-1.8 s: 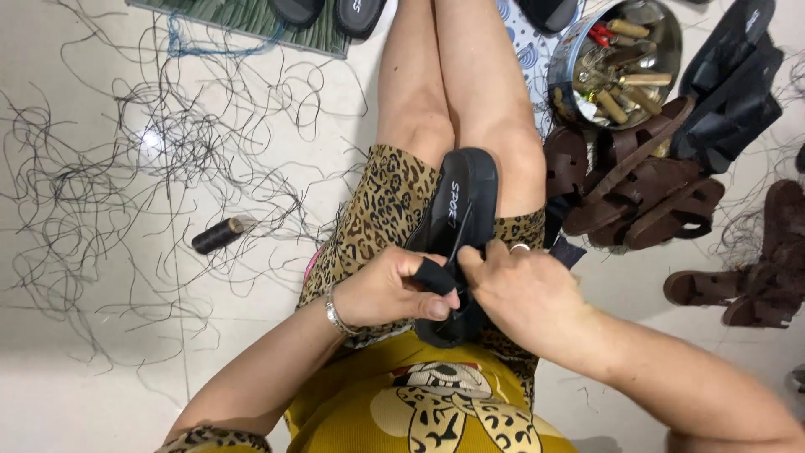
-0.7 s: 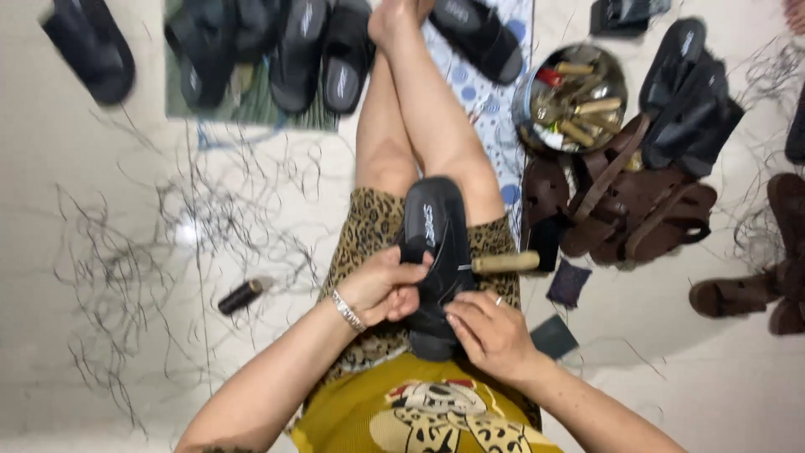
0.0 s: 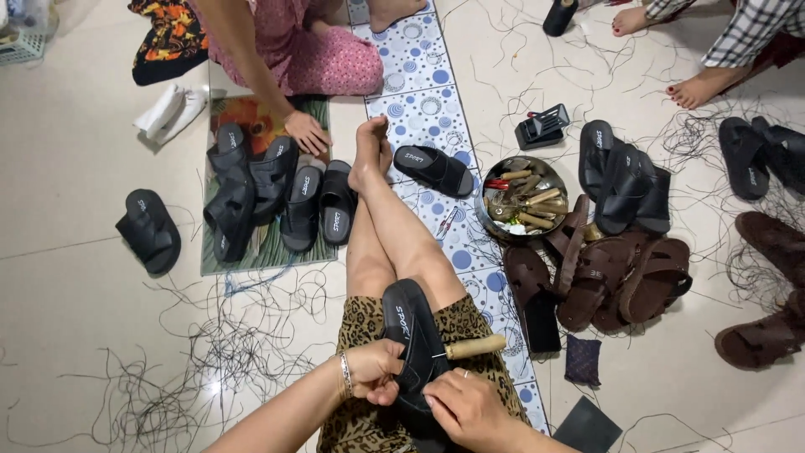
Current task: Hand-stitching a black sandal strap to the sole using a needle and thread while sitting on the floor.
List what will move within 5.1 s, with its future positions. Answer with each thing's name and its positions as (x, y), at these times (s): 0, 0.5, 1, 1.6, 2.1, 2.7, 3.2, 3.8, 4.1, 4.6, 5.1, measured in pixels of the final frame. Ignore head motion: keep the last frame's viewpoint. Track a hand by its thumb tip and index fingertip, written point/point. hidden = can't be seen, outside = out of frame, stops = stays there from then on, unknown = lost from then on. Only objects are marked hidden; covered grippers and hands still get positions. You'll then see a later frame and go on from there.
black SPORT sandal: (418, 359) (416, 358) (404, 361) (404, 361) (404, 361) (404, 361) (397, 340) (416, 331) (414, 327) (405, 345) (410, 334)
wooden-handled stitching awl: (472, 347) (472, 347) (472, 347) (472, 347) (472, 347) (472, 347) (439, 317) hidden hidden hidden (450, 353)
left hand: (403, 379)/(407, 375) (196, 293)/(194, 291) (257, 331)/(241, 322) (273, 336)/(258, 328) (283, 341)/(269, 332) (289, 351)/(276, 343) (345, 325)/(339, 321) (401, 358)/(370, 365) (406, 363)/(381, 367) (307, 353)/(309, 356) (372, 369)/(365, 371)
right hand: (431, 398)/(428, 394) (442, 399)/(435, 391) (387, 152)/(395, 132) (374, 144)/(381, 121) (373, 142)/(379, 120) (376, 140)/(381, 124) (417, 335)/(410, 318) (434, 357)/(425, 342) (440, 365)/(427, 345) (434, 368)/(421, 355) (425, 360)/(412, 351)

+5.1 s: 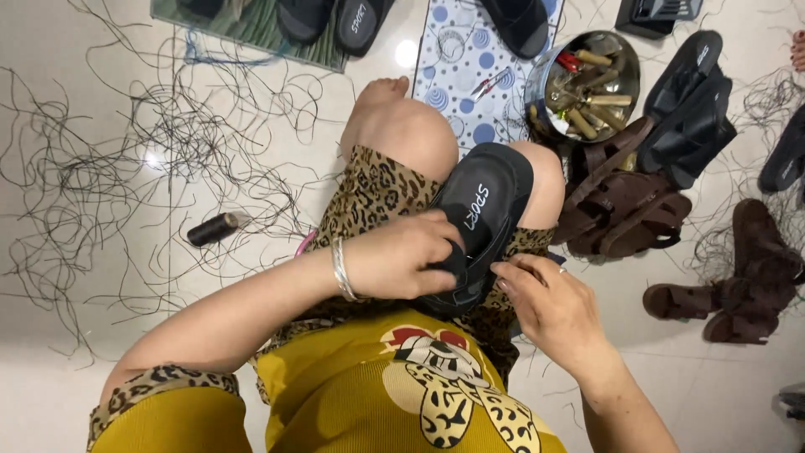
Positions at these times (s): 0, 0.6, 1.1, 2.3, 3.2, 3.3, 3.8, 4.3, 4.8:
black SPORT sandal: (475, 229) (465, 229) (473, 216) (459, 240) (459, 240) (459, 240) (459, 240) (459, 240) (469, 240)
wooden-handled stitching awl: (518, 272) (527, 285) (501, 292) (550, 317) (547, 322) (547, 323) (545, 326) (601, 282) (528, 295)
black stitching thread: hidden hidden (497, 263) (534, 279) (535, 280) (535, 280) (535, 281) (586, 235) hidden
left hand: (455, 278)/(441, 272) (454, 258)/(445, 251) (486, 247)/(463, 234) (421, 216)/(402, 220) (181, 136)/(169, 117) (308, 199)/(322, 153) (324, 167)/(368, 204) (298, 154)/(289, 143) (439, 274)/(420, 301)
right hand: (505, 281)/(495, 267) (534, 287)/(510, 265) (499, 290)/(504, 263) (566, 293)/(554, 277) (707, 268)/(719, 261) (702, 268)/(719, 256) (521, 303)/(505, 301) (604, 250)/(618, 209) (542, 297)/(502, 267)

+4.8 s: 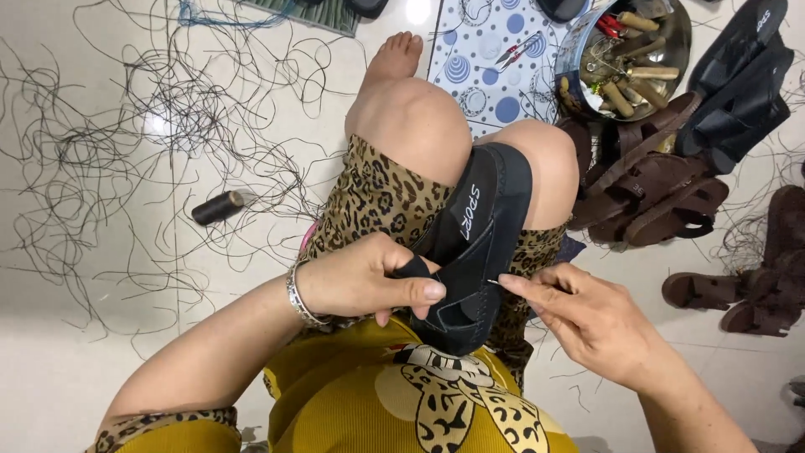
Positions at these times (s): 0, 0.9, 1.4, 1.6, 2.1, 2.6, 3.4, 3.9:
black SPORT sandal: (472, 248) (481, 239) (485, 238) (485, 238) (481, 236) (454, 247) (453, 240) (485, 231)
wooden-handled stitching awl: (531, 288) (563, 276) (565, 268) (564, 267) (545, 274) (525, 281) (600, 302) (573, 275)
left hand: (435, 294)/(413, 318) (458, 432)/(475, 363) (456, 424)/(471, 366) (451, 425)/(471, 366) (451, 425)/(464, 368) (430, 313)/(436, 310) (404, 216)/(391, 209) (458, 406)/(447, 364)
right hand: (546, 313)/(505, 281) (570, 292)/(532, 270) (573, 292)/(537, 276) (569, 288)/(536, 276) (543, 280)/(539, 268) (520, 290)/(511, 272) (585, 306)/(571, 293) (567, 287)/(556, 254)

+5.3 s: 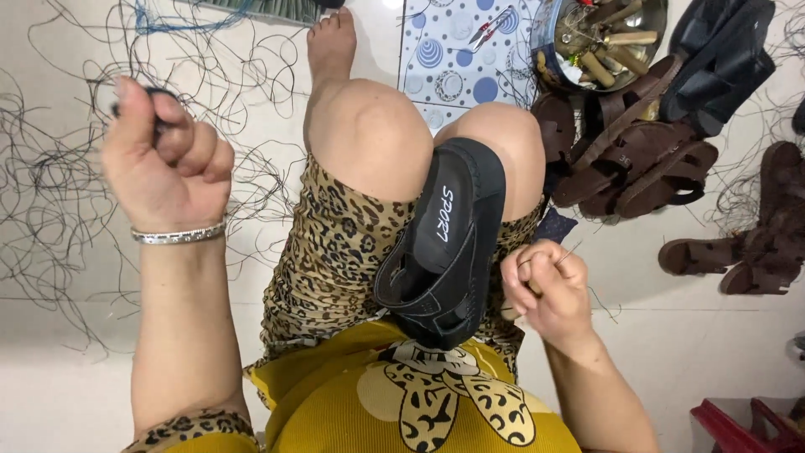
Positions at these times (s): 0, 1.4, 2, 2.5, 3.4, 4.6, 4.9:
black SPORT sandal: (447, 242) (460, 244) (454, 256) (435, 265) (449, 252) (416, 265) (416, 265)
wooden-handled stitching awl: (521, 299) (531, 285) (560, 292) (583, 297) (520, 275) (501, 329) (544, 291)
black stitching thread: (503, 271) hidden hidden (516, 304) hidden (489, 303) (506, 263)
left hand: (120, 85)/(165, 117) (446, 361)/(449, 358) (426, 290)/(431, 283) (388, 236)/(384, 229) (413, 272)/(404, 278) (290, 229)/(297, 265) (294, 222)/(304, 246)
right hand: (537, 264)/(530, 278) (516, 285)/(516, 273) (502, 292)/(496, 287) (551, 306)/(557, 292) (526, 267)/(513, 247) (547, 290)/(534, 308) (559, 245)/(555, 239)

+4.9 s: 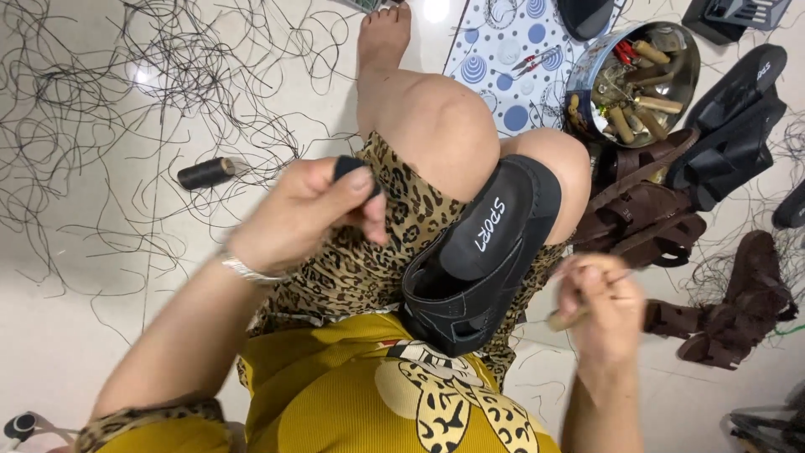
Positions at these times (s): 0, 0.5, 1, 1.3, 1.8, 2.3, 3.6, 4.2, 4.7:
black SPORT sandal: (483, 253) (497, 251) (495, 244) (494, 238) (495, 240) (498, 242) (500, 256) (521, 243) (510, 242)
wooden-handled stitching awl: (565, 317) (555, 301) (561, 298) (577, 298) (570, 281) (569, 282) (539, 298) (591, 325) hidden
black stitching thread: (553, 279) hidden hidden hidden hidden hidden hidden (573, 296) hidden
left hand: (366, 180)/(360, 208) (469, 334)/(435, 336) (457, 360)/(442, 357) (484, 424)/(485, 369) (484, 420)/(488, 377) (486, 423)/(484, 378) (463, 282)/(461, 278) (472, 310)/(430, 320) (487, 422)/(489, 382)
right hand: (591, 277)/(588, 270) (556, 319)/(532, 290) (562, 313)/(534, 281) (581, 313)/(546, 272) (564, 291)/(542, 275) (559, 295)/(540, 279) (530, 299)/(533, 280) (595, 313)/(582, 314) (566, 292)/(563, 273)

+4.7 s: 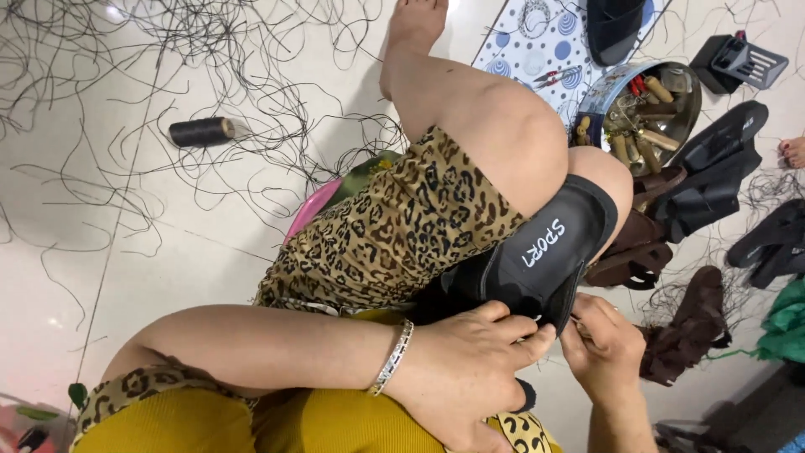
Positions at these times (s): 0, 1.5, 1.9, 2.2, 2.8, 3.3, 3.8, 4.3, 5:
black SPORT sandal: (535, 264) (503, 271) (523, 273) (523, 270) (528, 272) (515, 273) (550, 277) (521, 272) (521, 272)
wooden-handled stitching awl: hidden (558, 348) (564, 330) (570, 326) (566, 324) (548, 325) (569, 353) (564, 356) (555, 361)
black stitching thread: hidden (556, 322) hidden hidden hidden hidden (536, 324) (552, 329) (585, 338)
left hand: (500, 446)/(496, 402) (356, 2)/(367, 48) (496, 331)/(480, 330) (517, 418)/(461, 372) (498, 307)/(488, 307) (491, 306)/(496, 301) (527, 287)/(558, 269) (431, 178)/(427, 168) (439, 60)/(445, 127)
right hand: (567, 317)/(568, 299) (582, 303)/(571, 311) (548, 340)/(549, 309) (562, 342)/(547, 301) (554, 323)/(563, 304) (537, 317)/(550, 311) (547, 333)/(557, 324) (717, 328)/(717, 330) (599, 342)/(571, 356)

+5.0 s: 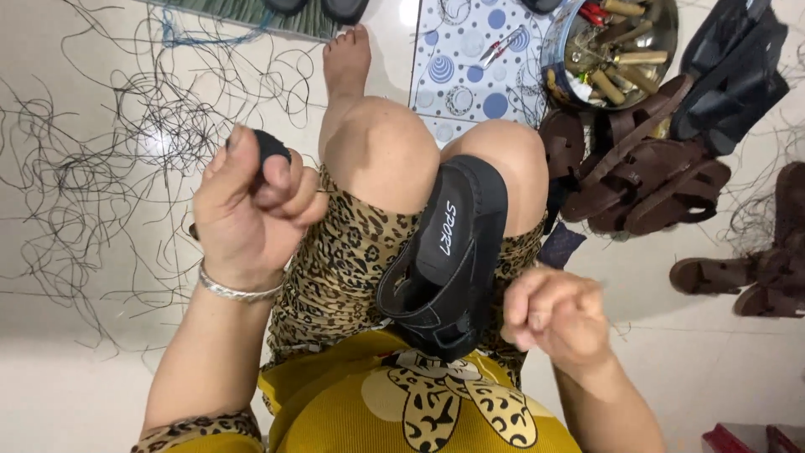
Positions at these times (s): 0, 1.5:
black SPORT sandal: (447, 255) (472, 244)
wooden-handled stitching awl: (522, 330) (545, 264)
left hand: (234, 132)/(260, 180) (486, 409)/(479, 369)
right hand: (557, 295)/(541, 318) (542, 273)/(515, 260)

